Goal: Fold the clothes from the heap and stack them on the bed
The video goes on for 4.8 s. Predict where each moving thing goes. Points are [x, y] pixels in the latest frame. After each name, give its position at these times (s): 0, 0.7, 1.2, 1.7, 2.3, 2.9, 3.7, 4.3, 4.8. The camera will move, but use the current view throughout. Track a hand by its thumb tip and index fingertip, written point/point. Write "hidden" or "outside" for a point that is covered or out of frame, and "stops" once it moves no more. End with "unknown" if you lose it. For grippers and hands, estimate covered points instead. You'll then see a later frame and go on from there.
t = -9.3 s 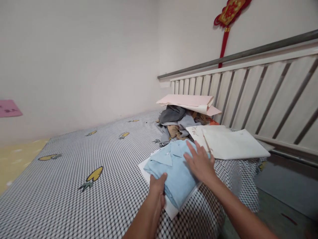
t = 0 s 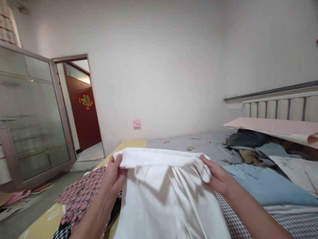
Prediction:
white short-sleeved blouse: [166, 196] [169, 181] [171, 179] [171, 179] [170, 183] [170, 180] [170, 181] [171, 184] [169, 180]
left hand: [124, 151]/[121, 153] [143, 189]/[141, 190] [156, 184]/[159, 187] [156, 189]/[154, 185] [145, 221]/[146, 229] [163, 215]/[165, 211] [164, 195]/[169, 195] [169, 216]/[170, 215] [167, 204]/[170, 203]

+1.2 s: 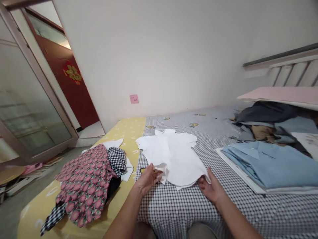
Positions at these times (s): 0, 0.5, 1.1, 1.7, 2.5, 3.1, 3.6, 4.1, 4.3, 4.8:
white short-sleeved blouse: [171, 157] [171, 157] [170, 161] [170, 158] [170, 159] [171, 162] [169, 158] [170, 164] [170, 164] [172, 167]
left hand: [154, 163]/[157, 165] [154, 167]/[152, 163] [143, 199]/[144, 206] [162, 192]/[164, 188] [163, 174]/[168, 175] [168, 192]/[169, 190] [166, 182]/[169, 181] [165, 207]/[170, 208] [145, 194]/[145, 183] [140, 197]/[141, 200]
right hand: [203, 167]/[202, 172] [182, 172]/[184, 177] [188, 195]/[187, 196] [177, 175]/[180, 180] [178, 178]/[177, 172] [182, 183]/[180, 183] [185, 187]/[179, 186] [195, 197]/[191, 191] [209, 180]/[211, 178] [211, 185]/[210, 189]

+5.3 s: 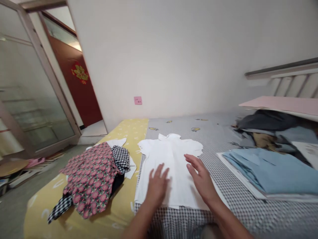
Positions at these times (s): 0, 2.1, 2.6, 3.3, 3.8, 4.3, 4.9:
right hand: [191, 164]/[186, 156] [167, 144]/[168, 141] [197, 180]/[194, 171] [206, 188]/[204, 178] [193, 207]/[186, 188] [191, 203]/[180, 185] [184, 198]/[179, 184]

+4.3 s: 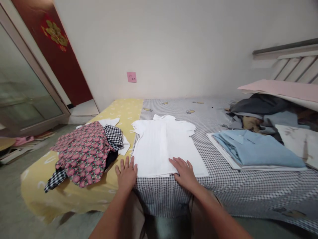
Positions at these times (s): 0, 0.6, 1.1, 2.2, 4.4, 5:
left hand: [134, 165]/[132, 157] [163, 171]/[165, 168] [163, 165]/[165, 166] [166, 174]/[169, 173] unknown
right hand: [178, 174]/[170, 161] [172, 171]/[168, 160] [173, 172]/[168, 167] [196, 161]/[198, 161] [160, 138]/[159, 135] [162, 153]/[160, 150]

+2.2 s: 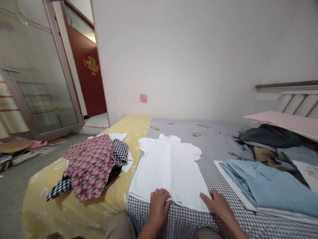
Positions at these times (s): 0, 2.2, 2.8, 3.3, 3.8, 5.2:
white short-sleeved blouse: [170, 171] [171, 169] [171, 169] [172, 171] [172, 167] [179, 181]
right hand: [203, 191]/[206, 192] [165, 159]/[165, 155] [167, 175]/[165, 171] [164, 179]/[163, 171] [163, 180]/[162, 171] [165, 178]/[163, 170]

